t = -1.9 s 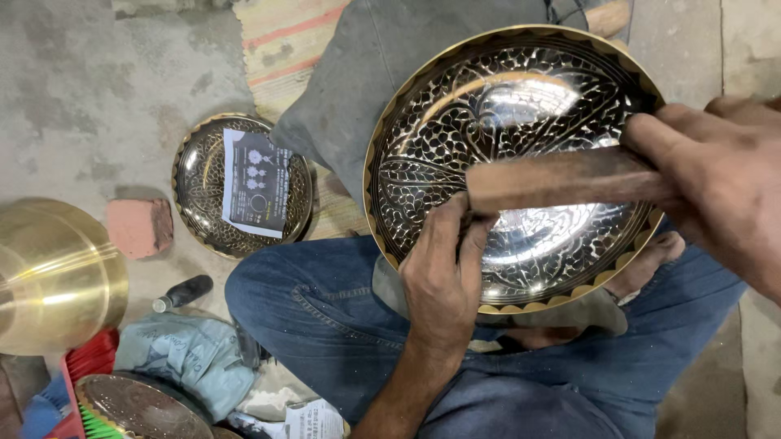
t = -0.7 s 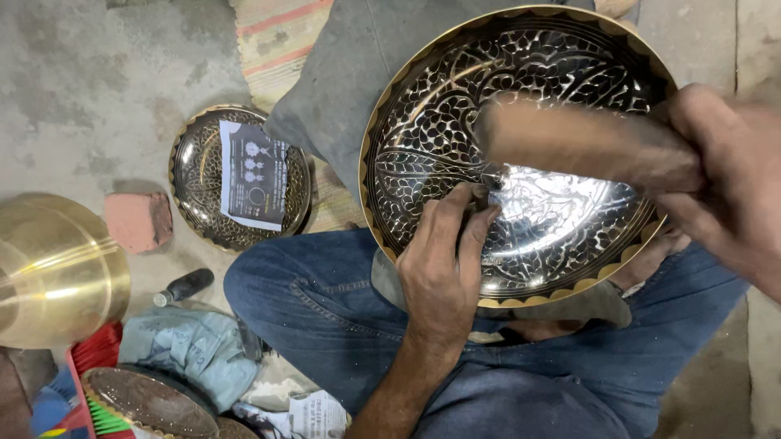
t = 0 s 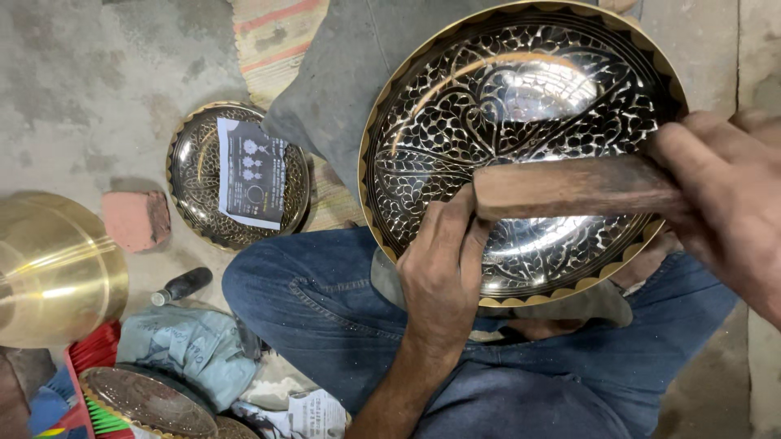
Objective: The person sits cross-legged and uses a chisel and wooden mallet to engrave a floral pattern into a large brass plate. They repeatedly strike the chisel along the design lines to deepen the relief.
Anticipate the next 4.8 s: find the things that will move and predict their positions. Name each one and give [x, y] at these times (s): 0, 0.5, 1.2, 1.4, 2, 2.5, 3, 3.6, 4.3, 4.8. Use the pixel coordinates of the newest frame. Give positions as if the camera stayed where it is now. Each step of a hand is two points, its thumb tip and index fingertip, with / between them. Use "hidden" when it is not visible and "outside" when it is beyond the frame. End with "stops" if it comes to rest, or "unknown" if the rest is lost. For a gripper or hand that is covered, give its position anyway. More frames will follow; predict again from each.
wooden mallet: [580, 187] [590, 171] [583, 187] [584, 186] [593, 173] [660, 96] [589, 158] [626, 130] [558, 94] [576, 197]
small metal chisel: [483, 198] [486, 200] [478, 206] [480, 202] [490, 196] [484, 172] [484, 179] [477, 175] [488, 179] [488, 182]
large engraved black and brass plate: [522, 154] [522, 154] [522, 154] [522, 154] [522, 154] [511, 136] [507, 135] [498, 134] [450, 147] [450, 147]
left hand: [482, 217]/[473, 189] [484, 217]/[479, 189] [479, 213]/[472, 178] [481, 214]/[474, 181] [486, 212]/[486, 179] [498, 191]/[488, 159] [490, 197]/[480, 167] [487, 193]/[479, 164] [485, 206]/[493, 168] [485, 207]/[492, 167]
right hand: [676, 215]/[662, 159] [669, 215]/[666, 159] [669, 223]/[665, 171] [662, 199]/[651, 169] [659, 232]/[663, 180] [665, 173]/[693, 123] [636, 209]/[652, 134] [611, 199]/[669, 138] [591, 144]/[621, 81] [598, 253]/[614, 181]

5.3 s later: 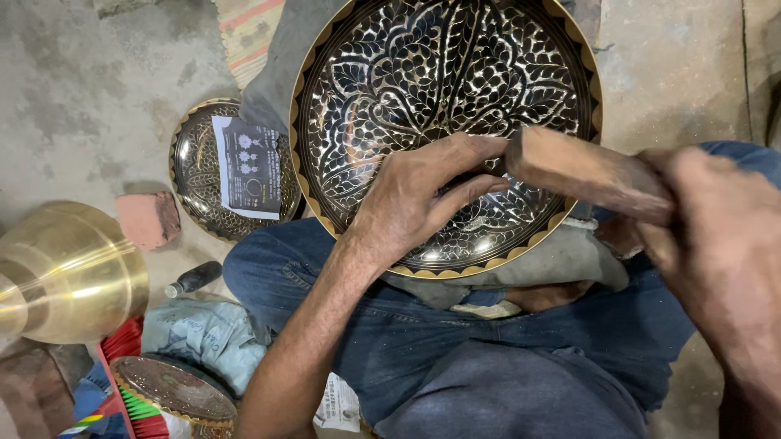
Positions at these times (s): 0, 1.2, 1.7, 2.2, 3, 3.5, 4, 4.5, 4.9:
wooden mallet: [591, 174] [625, 178] [686, 165] [720, 149] [614, 180] [603, 185] [597, 170] [562, 140] [552, 113]
small metal chisel: [494, 165] [507, 164] [511, 166] [518, 168] [519, 168] [516, 169] [502, 155] [459, 151] [456, 157]
left hand: [498, 191]/[504, 151] [499, 192]/[508, 153] [500, 193]/[510, 154] [508, 191]/[522, 152] [507, 196]/[522, 153] [508, 196]/[521, 151] [506, 180]/[521, 138] [462, 167]/[448, 137] [462, 171]/[447, 143]
right hand: [633, 211]/[663, 173] [634, 207]/[668, 175] [648, 205]/[682, 174] [637, 211]/[683, 176] [645, 210]/[672, 195] [642, 232]/[665, 186] [631, 215]/[659, 162] [631, 181]/[619, 114] [626, 133]/[607, 73]

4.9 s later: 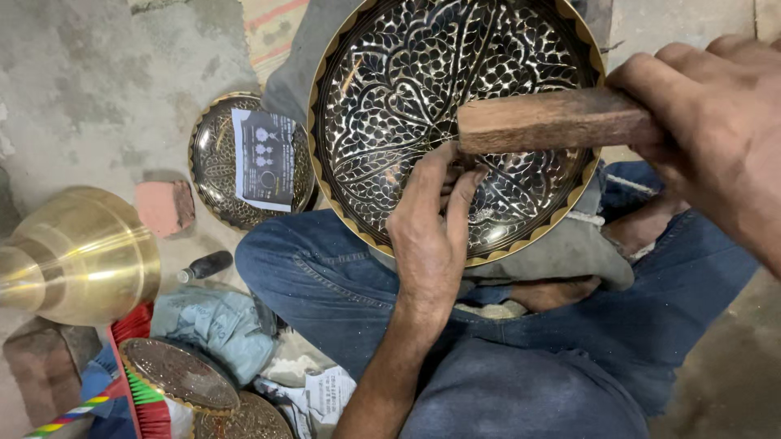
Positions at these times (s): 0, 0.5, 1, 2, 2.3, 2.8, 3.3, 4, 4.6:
wooden mallet: [561, 121] [563, 93] [555, 132] [565, 134] [564, 123] [575, 108] [571, 150] [572, 120] [584, 113]
small metal chisel: [465, 161] [467, 159] [461, 174] [463, 178] [471, 168] [473, 165] [462, 187] [473, 172] [473, 169]
left hand: [470, 175]/[456, 147] [473, 178]/[458, 147] [472, 181]/[460, 151] [475, 184]/[463, 155] [471, 183]/[460, 151] [478, 185]/[465, 155] [468, 193]/[459, 158] [475, 190]/[464, 159] [476, 188]/[465, 156]
right hand: [635, 142]/[617, 82] [640, 138]/[628, 84] [644, 146]/[624, 91] [643, 156]/[626, 95] [643, 153]/[629, 86] [646, 182]/[641, 113] [653, 185]/[622, 98] [639, 168]/[634, 104] [648, 161]/[630, 114]

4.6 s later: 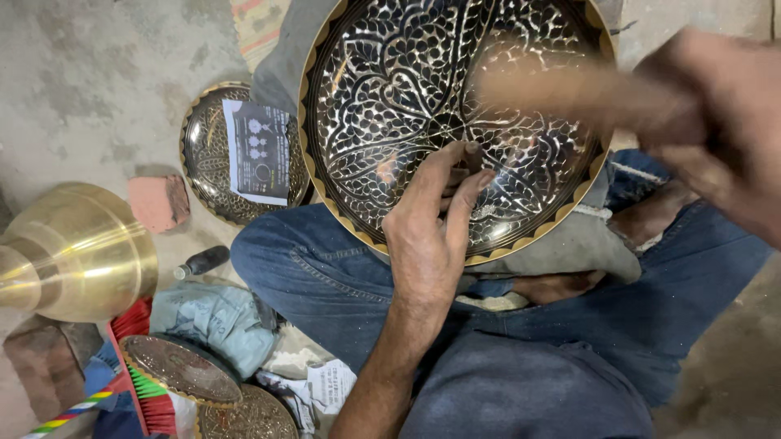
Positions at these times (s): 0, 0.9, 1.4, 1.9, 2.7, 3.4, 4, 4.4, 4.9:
wooden mallet: [586, 98] [576, 133] [578, 132] [587, 108] [616, 75] [588, 123] [607, 123] [607, 133] [583, 158]
right hand: [650, 146]/[633, 98] [663, 168]/[648, 104] [634, 180]/[637, 116] [655, 150]/[657, 94] [658, 144]/[662, 66] [644, 186]/[648, 135] [647, 200]/[646, 154] [657, 197]/[652, 158] [633, 185]/[640, 119]

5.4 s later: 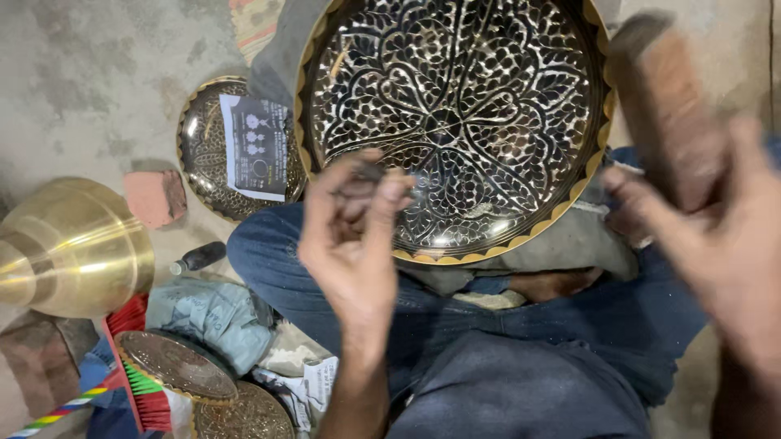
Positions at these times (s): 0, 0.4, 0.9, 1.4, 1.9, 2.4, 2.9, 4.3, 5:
wooden mallet: [668, 112] [636, 66] [603, 107] [604, 109] [582, 122] [601, 114] [594, 130] [602, 127] [605, 137]
small metal chisel: [381, 178] [479, 129] [495, 138] [500, 139] [493, 148] [498, 144] [495, 153] [500, 146] [502, 145]
large engraved black and brass plate: [454, 111] [462, 97] [450, 113] stops
left hand: [390, 178]/[372, 150] [496, 154]/[482, 118] [501, 166]/[493, 128] [505, 168]/[498, 126] [503, 166]/[494, 131] [503, 169]/[491, 131] [502, 172]/[496, 132] stops
right hand: [617, 188]/[665, 154] [614, 147]/[647, 108] [627, 171]/[653, 94] [657, 156]/[653, 77] [650, 158]/[656, 95] [650, 150]/[656, 93] [664, 169]/[654, 112] [664, 163]/[663, 81] [654, 167]/[665, 84]

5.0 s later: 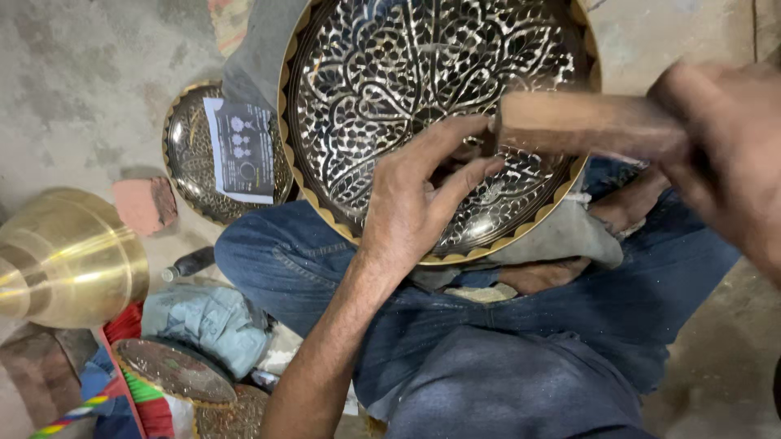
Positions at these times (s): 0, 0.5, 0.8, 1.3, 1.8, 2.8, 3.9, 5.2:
wooden mallet: [593, 126] [589, 129] [621, 93] [638, 65] [586, 125] [582, 133] [576, 104] [635, 68]
small metal chisel: [491, 138] [486, 141] [491, 136] [490, 138] [489, 141] [486, 149] [484, 107] [489, 124]
left hand: [495, 168]/[487, 127] [493, 164]/[484, 122] [492, 170]/[485, 128] [490, 172]/[484, 130] [493, 173]/[485, 133] [491, 176]/[483, 132] [489, 134]/[486, 98] [486, 158]/[485, 116]
right hand: [643, 153]/[650, 70] [639, 174]/[645, 120] [649, 158]/[650, 105] [647, 152]/[643, 93] [632, 159]/[636, 95] [641, 175]/[641, 122] [622, 156]/[630, 97] [618, 155]/[645, 107]

